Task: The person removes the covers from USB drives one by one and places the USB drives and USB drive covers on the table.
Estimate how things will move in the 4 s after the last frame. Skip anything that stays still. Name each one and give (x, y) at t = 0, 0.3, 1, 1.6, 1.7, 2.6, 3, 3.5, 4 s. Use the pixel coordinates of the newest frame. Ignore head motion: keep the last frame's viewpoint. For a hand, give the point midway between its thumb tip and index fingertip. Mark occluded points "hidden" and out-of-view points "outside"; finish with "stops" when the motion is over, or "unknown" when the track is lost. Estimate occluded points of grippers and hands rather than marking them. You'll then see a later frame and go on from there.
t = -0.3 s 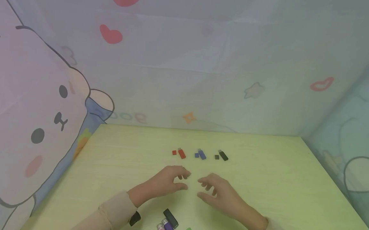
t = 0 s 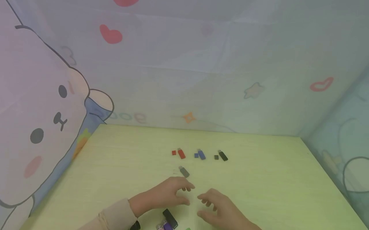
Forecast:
left hand: (191, 190) (192, 202) (191, 215) (189, 220) (189, 220) (188, 222) (188, 223) (189, 222) (188, 216)
right hand: (195, 200) (195, 211) (195, 220) (191, 225) (191, 225) (193, 223) (192, 223) (191, 227) (191, 223)

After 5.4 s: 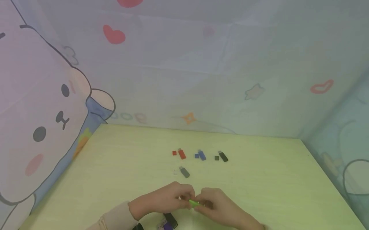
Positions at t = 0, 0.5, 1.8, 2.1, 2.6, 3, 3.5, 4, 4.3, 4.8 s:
green USB drive: (196, 204) (195, 207) (197, 192) (201, 186) (208, 169) (212, 157) (211, 155) (208, 160) (207, 164) (204, 166)
green USB cover: (191, 202) (190, 205) (191, 189) (190, 181) (193, 164) (197, 154) (198, 152) hidden hidden hidden
left hand: (191, 199) (190, 202) (190, 187) (190, 179) (193, 164) (197, 154) (197, 152) (197, 158) (195, 160) (195, 164)
right hand: (191, 200) (190, 204) (194, 189) (197, 183) (204, 167) (207, 156) (207, 153) (205, 158) (204, 161) (202, 163)

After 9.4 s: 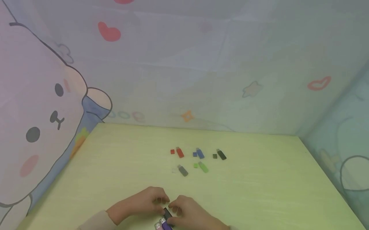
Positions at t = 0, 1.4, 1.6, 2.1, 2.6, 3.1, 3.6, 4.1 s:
large black USB drive: (169, 217) (169, 215) (169, 215) (169, 213) (171, 207) (179, 206) (185, 212) (190, 213)
black USB cover: (165, 211) (164, 210) (164, 210) (164, 210) (166, 204) (172, 203) (178, 209) (182, 211)
left hand: (167, 202) (166, 206) (165, 206) (164, 206) (165, 200) (172, 200) (178, 205) (183, 208)
right hand: (168, 209) (168, 213) (168, 212) (169, 213) (172, 204) (177, 201) (179, 209) (182, 210)

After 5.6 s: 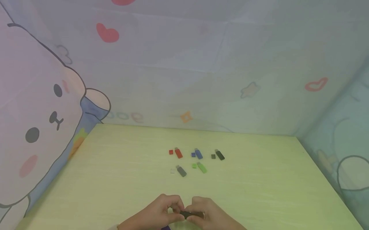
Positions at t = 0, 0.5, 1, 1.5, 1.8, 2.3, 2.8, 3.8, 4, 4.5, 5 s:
large black USB drive: (193, 215) (193, 215) (194, 216) (196, 212) (198, 206) (205, 194) (211, 177) (223, 150) (225, 148) (225, 147) (228, 152)
black USB cover: (183, 213) (182, 214) (182, 213) (184, 210) (183, 204) (185, 194) (190, 179) (205, 150) (207, 148) (214, 150) (218, 153)
left hand: (183, 210) (183, 211) (183, 209) (184, 206) (184, 201) (185, 192) (190, 177) (204, 150) (206, 148) (212, 149) (214, 153)
right hand: (182, 211) (183, 212) (182, 212) (184, 209) (189, 203) (196, 190) (204, 175) (217, 151) (220, 148) (220, 145) (221, 149)

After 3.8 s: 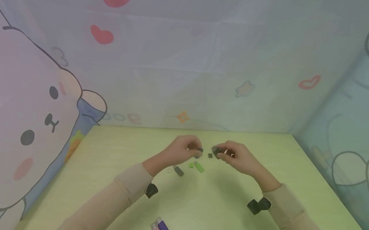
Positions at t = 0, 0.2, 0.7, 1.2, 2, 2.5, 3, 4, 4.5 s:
large black USB drive: (218, 150) (220, 148) (220, 146) (223, 152) (224, 161) (222, 163) stops
black USB cover: (201, 150) (203, 148) (210, 150) (214, 153) (213, 158) (212, 161) (211, 162) hidden hidden
left hand: (199, 150) (202, 148) (208, 149) (210, 153) (211, 156) (209, 159) stops
right hand: (213, 151) (215, 148) (216, 145) (217, 149) (220, 157) stops

